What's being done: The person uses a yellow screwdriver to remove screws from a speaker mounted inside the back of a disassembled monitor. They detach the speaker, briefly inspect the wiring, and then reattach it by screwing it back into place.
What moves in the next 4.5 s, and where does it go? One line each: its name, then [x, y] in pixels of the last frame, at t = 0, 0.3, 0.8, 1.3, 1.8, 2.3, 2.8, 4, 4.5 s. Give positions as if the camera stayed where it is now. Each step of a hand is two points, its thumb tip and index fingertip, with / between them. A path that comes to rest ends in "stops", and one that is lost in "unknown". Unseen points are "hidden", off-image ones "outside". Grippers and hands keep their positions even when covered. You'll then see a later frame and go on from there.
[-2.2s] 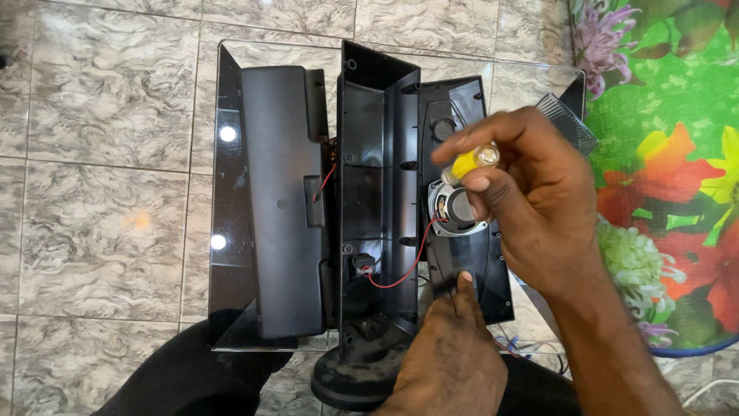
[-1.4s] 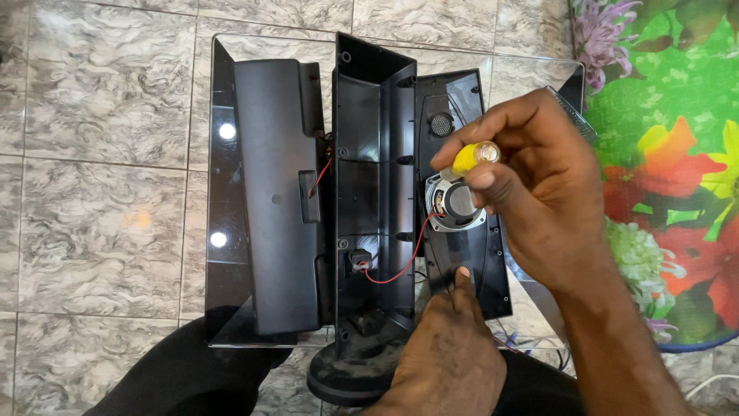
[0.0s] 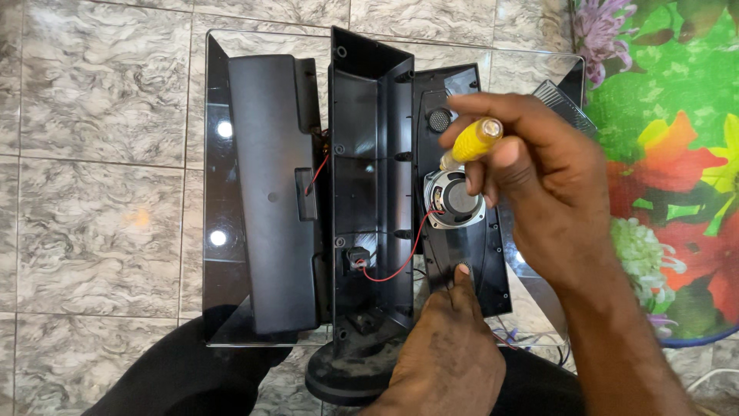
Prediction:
yellow screwdriver: [469, 146] [469, 147] [471, 144] [469, 146] [488, 140] [525, 139] [490, 190] [564, 202] [579, 200]
left hand: [474, 355]/[462, 312] [475, 356]/[460, 316] [473, 355]/[461, 311] [473, 354]/[460, 311] [471, 358]/[461, 316] [472, 355]/[461, 313] [470, 350]/[459, 308] [464, 356]/[446, 320] [482, 366]/[454, 311]
right hand: [496, 144]/[463, 107] [492, 140]/[472, 123] [498, 145]/[472, 117] [483, 161]/[472, 110] [513, 132]/[500, 103] [568, 123]/[550, 107] [452, 185]/[461, 171] [529, 211]/[543, 204] [541, 204]/[550, 196]

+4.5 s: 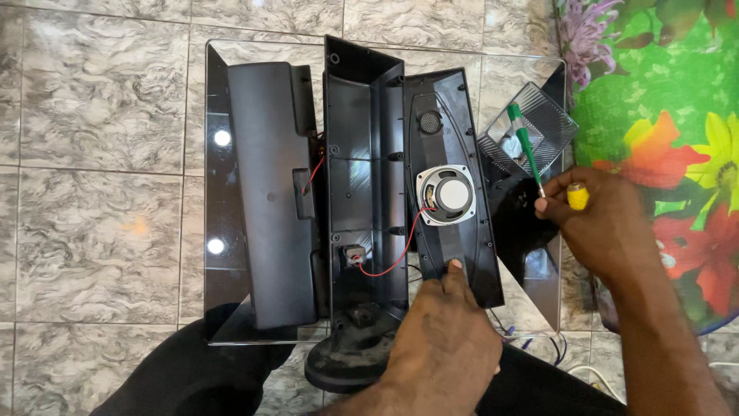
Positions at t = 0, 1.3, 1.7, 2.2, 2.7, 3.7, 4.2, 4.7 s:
yellow screwdriver: [577, 198] [477, 232] [476, 227] [436, 231] [440, 229] [471, 202] [471, 196] [481, 189]
left hand: [483, 364]/[456, 309] [416, 206]/[390, 208] [402, 210]/[387, 207] [410, 201]/[387, 209] [415, 202]/[392, 210] [418, 200]/[407, 198] [422, 200]/[408, 203] [421, 201]/[405, 203]
right hand: [540, 203]/[549, 195] [435, 238]/[457, 248] [438, 234]/[446, 236] [408, 233]/[404, 233] [408, 231]/[404, 237] [435, 199]/[429, 176] [431, 197]/[433, 199] [441, 177]/[450, 191]

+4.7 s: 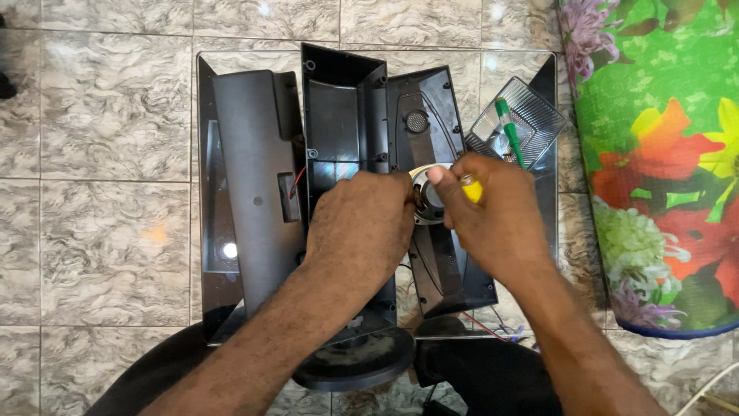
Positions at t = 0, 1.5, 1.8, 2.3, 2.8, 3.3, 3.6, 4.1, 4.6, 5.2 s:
yellow screwdriver: [471, 190] [488, 209] [552, 202] [469, 204] [477, 211] [492, 215] stops
left hand: [410, 204]/[396, 207] [414, 211]/[393, 222] [414, 206]/[395, 214] [413, 207]/[391, 217] [409, 206]/[398, 212] [421, 204]/[413, 216] [424, 199]/[416, 209] [424, 213]/[417, 217] stops
right hand: [430, 179]/[441, 193] [453, 200]/[460, 172] [503, 188]/[505, 166] [434, 216]/[445, 175] [436, 222]/[455, 188] [444, 219]/[475, 185] [446, 220]/[481, 188] stops

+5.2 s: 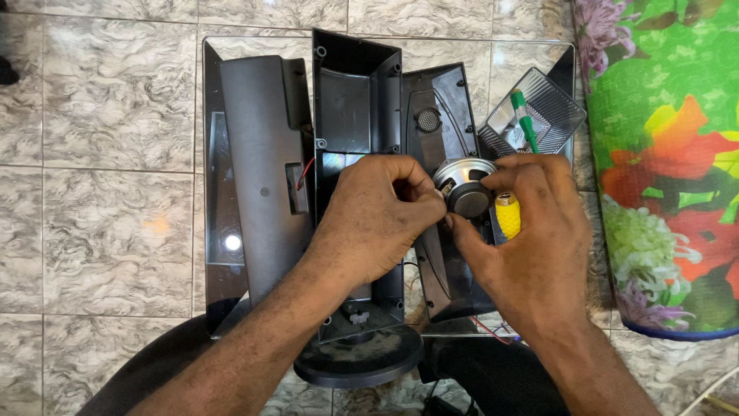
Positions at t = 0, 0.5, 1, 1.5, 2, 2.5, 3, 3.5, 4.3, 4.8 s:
yellow screwdriver: [507, 216] [507, 216] [506, 216] [504, 217] [504, 217] [506, 215] [507, 215] [510, 213] [589, 183] [559, 171]
small round speaker driver with metal frame: [466, 190] [465, 190] [464, 190] [462, 190] [462, 189] [460, 189] [457, 190] [452, 191] stops
left hand: [437, 210]/[429, 215] [436, 208]/[430, 213] [438, 195]/[431, 208] [435, 203]/[433, 207] [431, 193]/[430, 192] [435, 195]/[436, 183] stops
right hand: [458, 222]/[492, 185] [457, 223]/[492, 184] [457, 222]/[489, 184] [455, 221]/[485, 182] [455, 220]/[484, 181] [453, 219]/[484, 179] [450, 221]/[480, 182] [449, 225]/[473, 185] [660, 123]/[667, 98] [562, 150]/[608, 112]

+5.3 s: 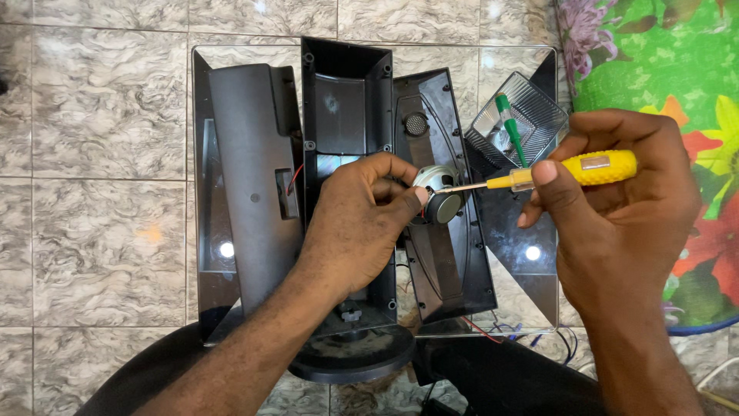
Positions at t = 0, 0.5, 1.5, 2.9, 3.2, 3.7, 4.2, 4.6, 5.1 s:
yellow screwdriver: [540, 176] [641, 138] [525, 145] [530, 152] stops
small round speaker driver with metal frame: [438, 196] [437, 199] [443, 203] [444, 218] [444, 211] [443, 202] [449, 202] stops
left hand: [422, 197]/[419, 190] [426, 200]/[420, 192] [426, 202]/[425, 197] [431, 210]/[431, 213] [427, 208]/[425, 208] [421, 201]/[423, 201] [418, 196]/[437, 175] [432, 204]/[425, 199] [418, 196]/[412, 210]
right hand: [543, 157]/[582, 126] [656, 135]/[680, 131] [521, 162]/[544, 139] [456, 210]/[450, 199] [468, 182]/[474, 170] [425, 227]/[450, 164] [434, 223]/[455, 170] stops

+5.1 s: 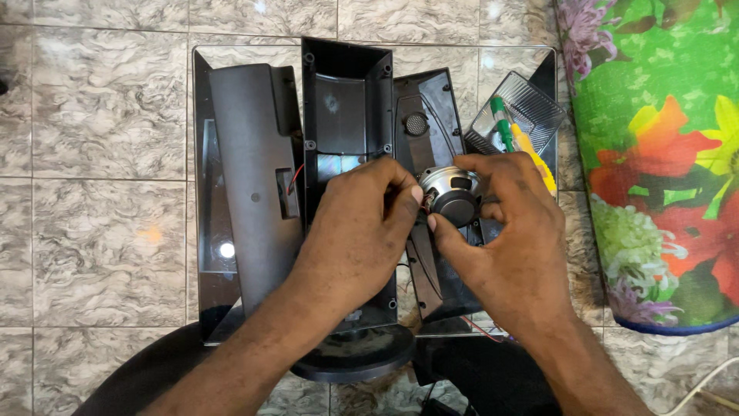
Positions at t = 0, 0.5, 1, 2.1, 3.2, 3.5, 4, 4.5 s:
left hand: [417, 195]/[412, 209] [430, 211]/[435, 195] [419, 201]/[408, 200] [426, 191]/[415, 207] [414, 207]/[411, 200] [423, 207]/[414, 208] [415, 211]/[407, 204] [413, 198]/[412, 197]

